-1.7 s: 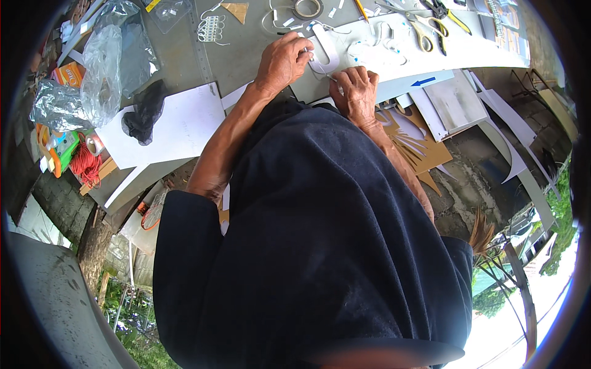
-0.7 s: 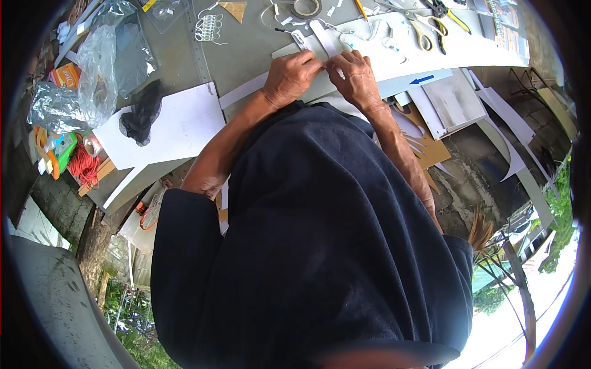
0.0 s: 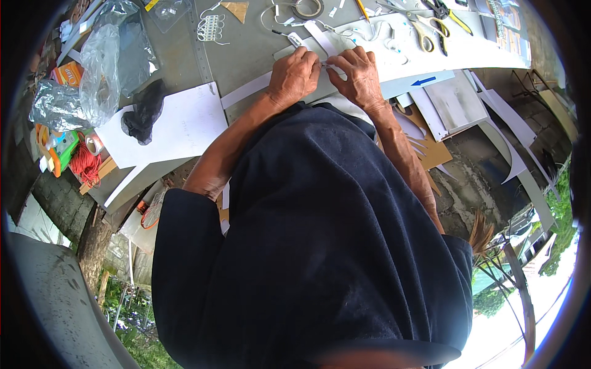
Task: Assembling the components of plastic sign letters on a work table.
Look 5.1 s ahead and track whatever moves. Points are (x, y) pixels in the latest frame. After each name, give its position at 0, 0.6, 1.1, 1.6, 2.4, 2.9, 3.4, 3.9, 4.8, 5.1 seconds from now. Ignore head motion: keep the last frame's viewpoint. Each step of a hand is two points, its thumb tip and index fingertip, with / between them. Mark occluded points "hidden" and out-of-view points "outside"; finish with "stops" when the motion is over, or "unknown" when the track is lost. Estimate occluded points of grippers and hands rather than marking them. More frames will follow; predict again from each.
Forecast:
left hand: (317, 64)/(315, 62) (312, 70)/(312, 65) (318, 68)/(317, 68) (318, 67)/(319, 66) (319, 66)/(320, 66) (319, 66)/(320, 66) (316, 70)/(311, 74) (314, 72)/(313, 71) (310, 67)/(311, 71) (300, 62)/(302, 68)
right hand: (330, 71)/(329, 62) (331, 68)/(330, 63) (332, 68)/(331, 62) (343, 68)/(342, 55) (338, 50)/(341, 50) (337, 56)/(338, 53) (330, 73)/(331, 66) (320, 78)/(323, 72) (344, 45)/(346, 44) (320, 77)/(325, 61)

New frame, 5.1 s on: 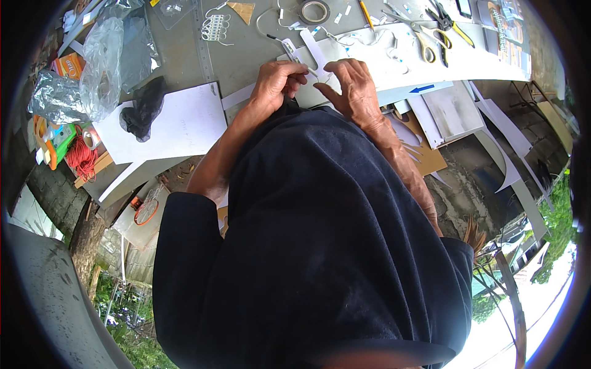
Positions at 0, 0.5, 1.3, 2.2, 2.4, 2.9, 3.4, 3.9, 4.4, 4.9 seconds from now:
left hand: (303, 67)/(304, 72) (307, 67)/(307, 73) (314, 70)/(314, 71) (294, 75)/(292, 51) (297, 75)/(303, 56) (297, 78)/(304, 67) (300, 77)/(308, 68) (300, 76)/(307, 66) (299, 77)/(306, 67) (298, 76)/(308, 59)
right hand: (322, 83)/(328, 67) (325, 81)/(325, 75) (322, 84)/(324, 78) (320, 81)/(320, 75) stops

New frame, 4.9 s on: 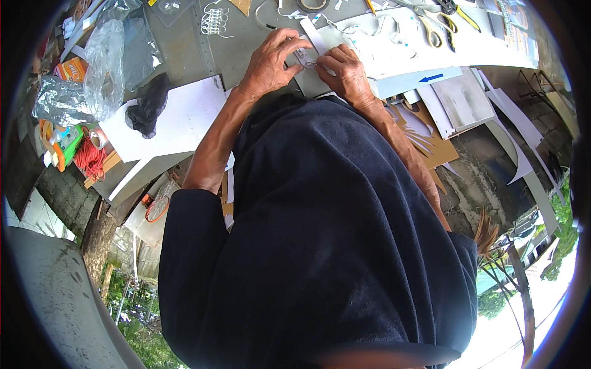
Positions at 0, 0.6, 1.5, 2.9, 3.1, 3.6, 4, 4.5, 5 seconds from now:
left hand: (301, 65)/(309, 48) (306, 64)/(308, 59) (306, 64)/(308, 61) (308, 64)/(308, 61) (308, 64)/(308, 61) (307, 61)/(307, 59) (307, 61)/(308, 59) (304, 64)/(309, 43) (306, 63)/(304, 34)
right hand: (320, 70)/(319, 63) (320, 70)/(318, 63) (321, 69)/(318, 59) (325, 66)/(323, 61) (325, 67)/(322, 62) (325, 62)/(324, 51) (320, 60)/(322, 55) stops

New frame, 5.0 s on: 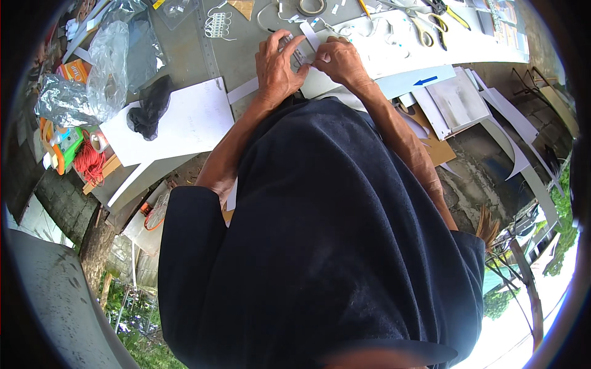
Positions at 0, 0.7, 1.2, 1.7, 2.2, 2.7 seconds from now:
white LED module with thin wires: (295, 49) (291, 40) (300, 35) (294, 36) stops
left hand: (305, 65)/(303, 37) (315, 68)/(319, 58) (297, 68)/(308, 64) (317, 66)/(314, 58) (305, 59)/(304, 54) (308, 62)/(307, 58)
right hand: (315, 62)/(320, 59) (352, 68)/(350, 63) (335, 68)/(336, 64) (322, 63)/(326, 59) (316, 53)/(315, 52) (310, 54)/(313, 60)

